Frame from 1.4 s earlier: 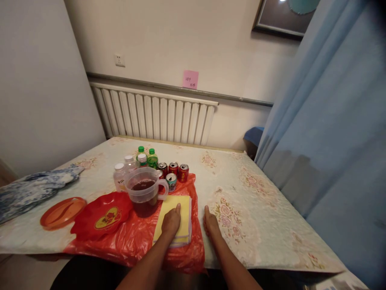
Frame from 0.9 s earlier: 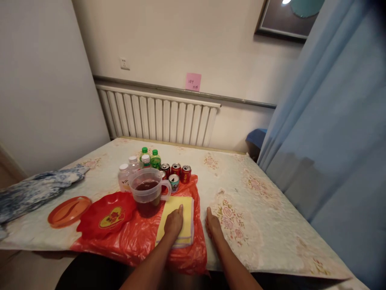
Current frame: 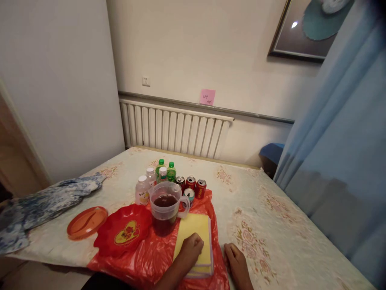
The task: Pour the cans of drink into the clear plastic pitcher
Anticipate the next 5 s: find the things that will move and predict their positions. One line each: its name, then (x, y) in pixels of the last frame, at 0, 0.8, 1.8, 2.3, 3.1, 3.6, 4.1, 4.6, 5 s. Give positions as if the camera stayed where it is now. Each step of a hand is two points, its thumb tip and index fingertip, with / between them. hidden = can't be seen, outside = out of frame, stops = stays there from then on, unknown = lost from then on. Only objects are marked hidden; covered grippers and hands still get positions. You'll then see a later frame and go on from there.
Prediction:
green drink can: (189, 196) (189, 196) (199, 209) (205, 219) (196, 241) (187, 247) (185, 248) stops
clear plastic pitcher: (165, 208) (165, 208) (165, 208) (165, 208) (165, 208) (165, 208) (165, 208) (162, 205) (175, 193)
left hand: (201, 242)/(201, 246) (191, 247)/(197, 245) (189, 248)/(196, 245) (190, 243)/(199, 228) (186, 260)/(197, 233) (176, 263)/(187, 237) unknown

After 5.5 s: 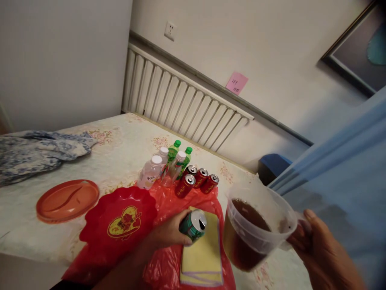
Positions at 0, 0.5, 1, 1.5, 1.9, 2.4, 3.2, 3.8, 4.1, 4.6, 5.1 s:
clear plastic pitcher: (255, 227) (246, 253) (242, 251) (240, 250) stops
left hand: (190, 247)/(197, 215) (188, 239)/(195, 211) (189, 239)/(195, 210) (189, 240)/(195, 211) stops
right hand: (299, 210)/(307, 234) (286, 234)/(296, 263) (279, 232)/(290, 262) (273, 229)/(285, 256) (271, 226)/(285, 256) (269, 224)/(284, 253) stops

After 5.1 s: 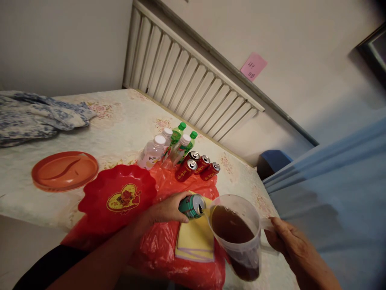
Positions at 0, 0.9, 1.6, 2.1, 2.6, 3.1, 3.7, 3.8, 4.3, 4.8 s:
green drink can: (192, 206) (192, 207) (192, 207) (191, 212) (190, 230) (192, 243) (199, 237) (200, 235) (205, 233) (205, 236)
clear plastic pitcher: (236, 234) (235, 234) (233, 233) (238, 217) (214, 191) (190, 181) stops
left hand: (187, 223)/(196, 198) (186, 224)/(196, 197) (187, 225)/(197, 199) (187, 231)/(197, 203) (182, 258)/(195, 219) (180, 277)/(197, 231) (191, 262)/(203, 225) (192, 258)/(203, 222) (198, 254)/(208, 222) (198, 254)/(210, 223)
right hand: (269, 216)/(280, 240) (267, 216)/(279, 240) (267, 217)/(277, 240) (275, 206)/(278, 227) (250, 184)/(250, 200) (221, 176)/(219, 190) (223, 189)/(215, 190) (223, 201)/(219, 199) (208, 255)/(212, 220) (208, 255)/(210, 222)

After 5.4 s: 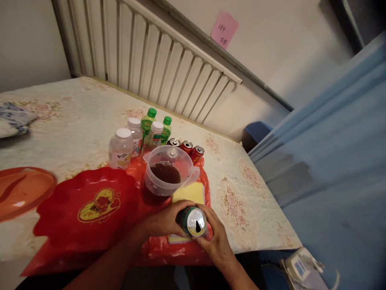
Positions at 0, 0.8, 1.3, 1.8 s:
green drink can: (192, 221) (193, 222) (193, 221) (202, 209)
left hand: (188, 239)/(197, 207) (185, 236)/(196, 210) (186, 236)/(197, 208) (191, 226)/(196, 197)
right hand: (193, 232)/(196, 207) (194, 237)/(196, 208) (194, 236)/(195, 208) (201, 222)/(204, 197)

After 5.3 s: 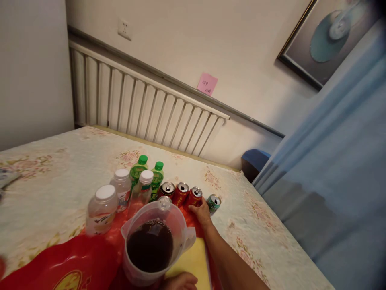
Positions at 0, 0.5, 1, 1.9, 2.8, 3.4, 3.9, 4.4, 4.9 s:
clear plastic pitcher: (154, 243) (154, 243) (154, 243) (154, 243) (154, 243) (154, 243) (154, 243) (151, 246) (158, 236)
red drink can: (194, 199) (196, 198) (208, 210) outside hidden hidden hidden hidden hidden
right hand: (190, 205)/(194, 195) (193, 204)/(197, 196) (205, 216)/(208, 205) outside outside outside (224, 269)/(212, 257) (189, 235)/(191, 254) (202, 223)/(207, 244)

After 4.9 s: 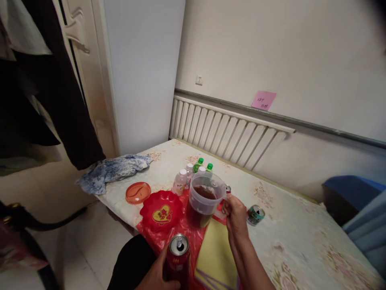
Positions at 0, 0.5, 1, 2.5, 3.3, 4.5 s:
clear plastic pitcher: (205, 199) (243, 233) outside outside outside outside
red drink can: (177, 259) (188, 261) (206, 275) (215, 281) stops
left hand: (176, 287)/(179, 237) (188, 289)/(189, 240) outside/(205, 253) outside/(214, 261) outside/(212, 261) outside/(211, 261)
right hand: (228, 194)/(230, 207) (277, 221)/(287, 246) outside outside outside outside

